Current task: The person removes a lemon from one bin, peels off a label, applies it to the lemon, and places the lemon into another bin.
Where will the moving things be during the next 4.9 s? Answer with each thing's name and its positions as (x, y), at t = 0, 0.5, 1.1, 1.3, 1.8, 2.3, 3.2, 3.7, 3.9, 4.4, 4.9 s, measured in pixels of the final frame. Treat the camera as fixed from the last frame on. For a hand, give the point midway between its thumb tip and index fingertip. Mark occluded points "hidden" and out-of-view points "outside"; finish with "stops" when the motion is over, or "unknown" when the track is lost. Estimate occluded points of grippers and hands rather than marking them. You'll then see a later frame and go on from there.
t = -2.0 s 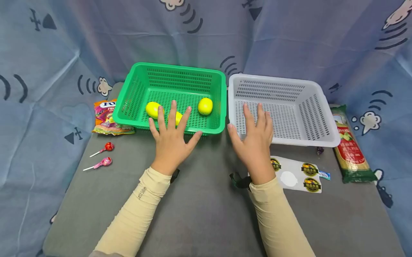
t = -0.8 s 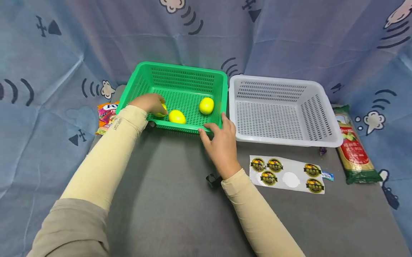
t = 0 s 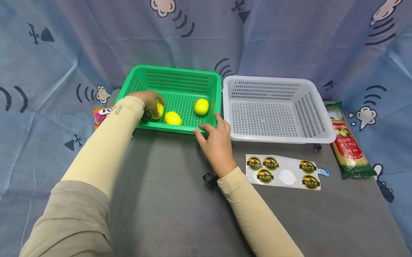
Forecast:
yellow lemon: (157, 110) (168, 95) (189, 160) (191, 163) (191, 162) (197, 160) stops
white sticker sheet: (283, 172) (283, 172) (283, 172) (283, 172) (283, 172) (283, 172) (282, 170) (284, 168) (285, 167) (274, 167) (272, 169)
round black and yellow sticker: (254, 163) (254, 163) (254, 163) (254, 163) (254, 163) (254, 163) (252, 161) (253, 164) (253, 165) (261, 162) (243, 163)
round black and yellow sticker: (265, 176) (265, 176) (265, 176) (265, 176) (265, 176) (265, 176) (261, 174) (258, 178) (258, 178) (255, 173) (252, 172)
left hand: (170, 110) (179, 97) (200, 157) (202, 161) (202, 161) (244, 170) (259, 160) (257, 162) (257, 163) (251, 161) (213, 160)

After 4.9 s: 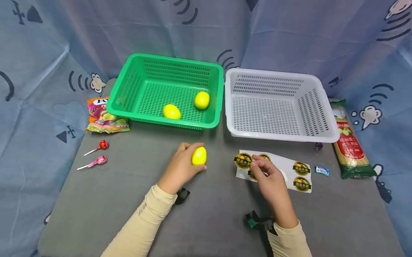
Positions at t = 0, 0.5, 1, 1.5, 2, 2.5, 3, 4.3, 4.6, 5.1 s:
yellow lemon: (199, 156) (214, 160) (218, 163) (208, 158) (212, 156) (213, 159) (215, 160) (211, 158) (208, 150) (255, 109)
round black and yellow sticker: (243, 161) (224, 163) (222, 167) (210, 157) (214, 156) (215, 162) (216, 160) (211, 154) (208, 146) (260, 104)
left hand: (212, 156) (226, 162) (227, 161) (214, 151) (214, 146) (214, 150) (213, 149) (215, 151) (213, 143) (267, 101)
right hand: (257, 164) (239, 165) (236, 166) (243, 161) (217, 153) (216, 156) (227, 151) (231, 149) (275, 131) (274, 133)

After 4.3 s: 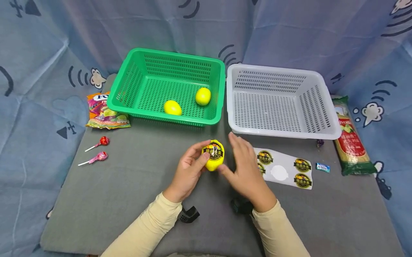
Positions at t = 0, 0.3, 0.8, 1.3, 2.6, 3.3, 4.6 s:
yellow lemon: (213, 156) (209, 147) (257, 106) (286, 97) stops
yellow lemon: (173, 108) (173, 108) (173, 108) (173, 108) (173, 108) (175, 111) (187, 156)
round black and yellow sticker: (213, 151) (209, 143) (263, 101) (284, 93) stops
left hand: (217, 148) (215, 140) (269, 97) (282, 101) (182, 83) (186, 109) (196, 153)
right hand: (233, 146) (277, 129) (276, 131) (276, 130) (206, 119) (207, 120) (211, 120)

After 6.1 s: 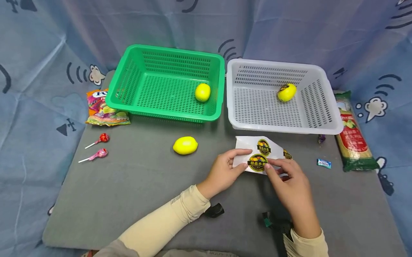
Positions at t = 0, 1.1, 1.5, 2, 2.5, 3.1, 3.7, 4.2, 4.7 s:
yellow lemon: (185, 146) (185, 146) (185, 146) (172, 142) (204, 150) (209, 157) (204, 157) (207, 158) (211, 156)
white sticker sheet: (264, 155) (262, 164) (264, 168) stops
round black and yellow sticker: (257, 163) (274, 166) (287, 159) (251, 161) (214, 156) (216, 160) (206, 156) (208, 157) (212, 157)
round black and yellow sticker: (264, 147) (266, 153) (256, 160) stops
left hand: (256, 159) (253, 165) (242, 161) (188, 141) (209, 148) (216, 150) (209, 147) (213, 149) (213, 146)
right hand: (274, 162) (291, 164) (303, 160) (265, 162) (230, 158) (228, 160) (241, 146) (211, 151) (222, 146)

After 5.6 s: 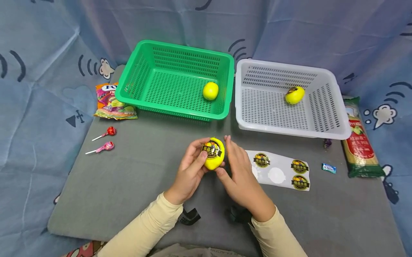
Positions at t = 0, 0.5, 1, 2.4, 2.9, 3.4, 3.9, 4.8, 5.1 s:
yellow lemon: (213, 153) (216, 146) (264, 106) (304, 107) stops
yellow lemon: (210, 91) (210, 91) (210, 91) (210, 91) (210, 91) (210, 92) (206, 97) (200, 149) (200, 154)
round black and yellow sticker: (212, 150) (216, 143) (270, 102) hidden hidden hidden hidden hidden hidden
left hand: (216, 146) (220, 138) (278, 98) (199, 131) (215, 75) (218, 86) (218, 97) (210, 139) (211, 145)
right hand: (232, 149) (299, 128) (297, 129) (235, 110) (211, 115) stops

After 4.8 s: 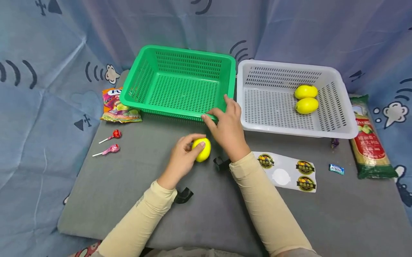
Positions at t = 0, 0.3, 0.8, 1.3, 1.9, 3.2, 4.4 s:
yellow lemon: (202, 149) (202, 154) (205, 153) (205, 153) (205, 153) (205, 153) (210, 152)
white sticker sheet: (279, 171) (279, 171) (279, 171) (276, 173) (258, 176) (263, 180) (264, 183)
round black and yellow sticker: (266, 161) (266, 161) (266, 161) (265, 164) (249, 168) (259, 172) (248, 162)
left hand: (212, 140) (213, 146) (232, 145) (270, 168) (251, 164) (257, 166) (218, 151)
right hand: (213, 117) (213, 116) (277, 152) (283, 168) (265, 166) (277, 172) (264, 164)

